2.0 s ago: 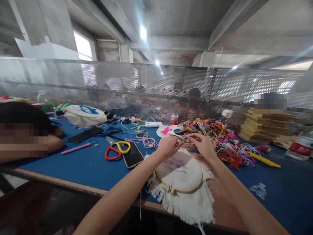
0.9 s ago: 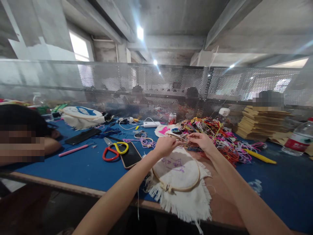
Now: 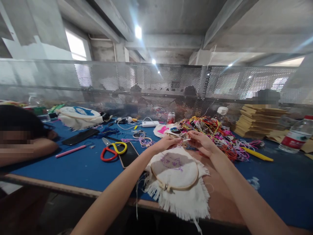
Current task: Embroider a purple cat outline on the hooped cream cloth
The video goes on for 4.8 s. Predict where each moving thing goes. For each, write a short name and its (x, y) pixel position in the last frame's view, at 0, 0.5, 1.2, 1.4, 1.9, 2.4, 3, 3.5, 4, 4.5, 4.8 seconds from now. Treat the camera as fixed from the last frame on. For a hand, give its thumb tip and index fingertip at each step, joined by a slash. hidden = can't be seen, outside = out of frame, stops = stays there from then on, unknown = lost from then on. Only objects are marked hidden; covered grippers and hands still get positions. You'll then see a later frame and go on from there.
pink punch needle: (177, 140) (176, 141) (177, 141) (177, 141) (178, 141) (168, 131) (164, 127) (168, 131) (175, 138) hidden hidden
left hand: (183, 139)/(173, 148) (182, 139)/(173, 147) (182, 139)/(175, 147) (182, 140)/(174, 147) (183, 142)/(173, 148) (175, 132)/(169, 136) (169, 132)/(165, 133) (171, 138)/(170, 137) (181, 144)/(178, 147) (176, 137)/(173, 140) (177, 137)/(174, 140)
right hand: (189, 134)/(189, 135) (189, 135)/(189, 137) (190, 135)/(190, 136) (190, 135)/(189, 135) (188, 133)/(187, 134) (178, 144)/(175, 141) (168, 158)/(168, 156) (168, 153)/(168, 157) (188, 139)/(184, 139) (202, 126)/(200, 125) (195, 130)/(193, 129)

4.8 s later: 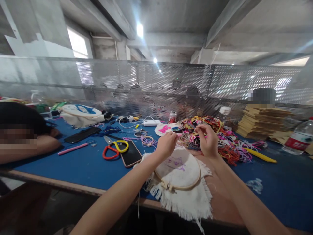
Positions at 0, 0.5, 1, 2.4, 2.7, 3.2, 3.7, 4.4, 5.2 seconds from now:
right hand: (198, 129)/(196, 129) (197, 130)/(194, 129) (197, 130)/(194, 129) (197, 131)/(194, 130) (195, 131)/(192, 130) (195, 131)/(192, 130) (194, 132)/(191, 132) (201, 129)/(197, 126) (189, 132)/(188, 135)

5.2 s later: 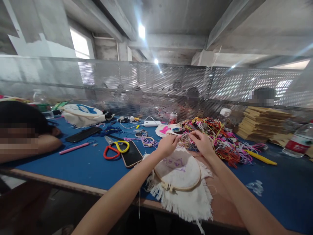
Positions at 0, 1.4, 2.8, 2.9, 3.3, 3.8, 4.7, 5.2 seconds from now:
pink punch needle: (178, 138) (179, 141) (188, 137) (188, 137) (189, 137) (189, 136) (210, 136) (203, 131)
purple yarn strand: hidden hidden (206, 134) (206, 134) (206, 134) (206, 133) (205, 152) (187, 154)
left hand: (181, 136)/(179, 142) (182, 140)/(184, 140) (177, 138)/(177, 146) (178, 138)/(177, 146) (178, 140)/(171, 145) (175, 136)/(170, 142) (164, 142)/(164, 141) unknown
right hand: (190, 133)/(189, 136) (186, 134)/(181, 139) (194, 130)/(190, 134) (194, 130)/(190, 134) (194, 130)/(191, 134) (194, 130)/(191, 134) (211, 124)/(214, 123) (200, 130)/(198, 129)

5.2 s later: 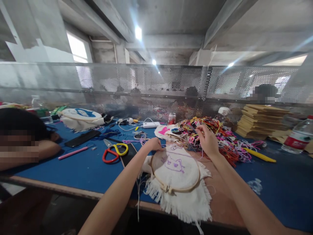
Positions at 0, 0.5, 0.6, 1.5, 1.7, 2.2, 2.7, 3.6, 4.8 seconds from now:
wooden embroidery hoop with cream cloth and purple cat outline: (176, 170) (176, 170) (176, 170) (176, 170) (175, 169) (174, 164) (173, 165) (170, 158) (169, 158)
pink punch needle: (201, 131) (200, 130) (200, 130) (200, 132) (196, 132) (192, 137) (192, 143) (187, 146) (181, 154)
purple yarn strand: (186, 155) (184, 153) (183, 152) (181, 138) (193, 142) (200, 147) (195, 152) (190, 155) (184, 160)
right hand: (197, 130)/(196, 130) (197, 131)/(195, 129) (197, 131)/(195, 129) (197, 129)/(195, 128) (196, 131)/(197, 127) (185, 138)/(180, 140) (180, 146)/(181, 150) (177, 149)/(178, 152) (172, 158)/(172, 160)

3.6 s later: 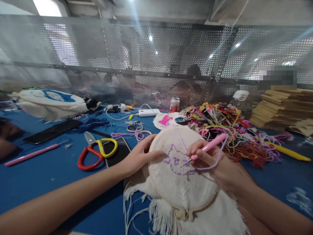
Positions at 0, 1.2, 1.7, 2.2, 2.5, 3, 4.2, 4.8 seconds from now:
pink punch needle: (209, 147) (199, 160) (199, 166) (196, 189) (199, 182) (197, 183) (196, 185) (194, 177)
purple yarn strand: (215, 164) (204, 171) (202, 176) (202, 200) (206, 195) (206, 197) (205, 199) (201, 189)
left hand: (166, 152)/(165, 138) (165, 151)/(166, 138) (164, 152)/(165, 136) (162, 155)/(164, 133) (158, 147)/(167, 134) unknown
right hand: (192, 153)/(192, 155) (184, 167)/(184, 170) (182, 172)/(182, 173) (178, 177)/(177, 174) (178, 175)/(181, 177) (178, 177)/(178, 177) (178, 177)/(179, 176) (179, 172)/(174, 170)

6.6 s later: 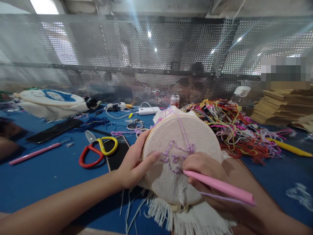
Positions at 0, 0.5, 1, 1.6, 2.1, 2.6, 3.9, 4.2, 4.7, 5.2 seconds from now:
pink punch needle: (218, 185) (221, 178) (199, 189) (216, 173) (221, 172) (207, 177) (215, 176) (217, 176) (218, 177) (211, 172)
purple yarn strand: (225, 199) (226, 190) (201, 198) (226, 188) (228, 188) (217, 192) (222, 189) (221, 189) (224, 189) (216, 183)
left hand: (158, 153)/(156, 129) (157, 151)/(157, 129) (157, 154)/(157, 130) (157, 151)/(157, 130) (157, 151)/(158, 130) (157, 151)/(157, 129) (158, 152)/(157, 129) (158, 152)/(158, 129) (157, 152)/(158, 129) (164, 171)/(169, 148)
right hand: (187, 178)/(181, 174) (191, 173)/(188, 172) (180, 176)/(174, 171) (191, 171)/(188, 170) (196, 169)/(194, 170) (190, 170)/(185, 171) (192, 174)/(185, 168) (192, 175)/(185, 167) (193, 174)/(186, 168) (192, 172)/(185, 167)

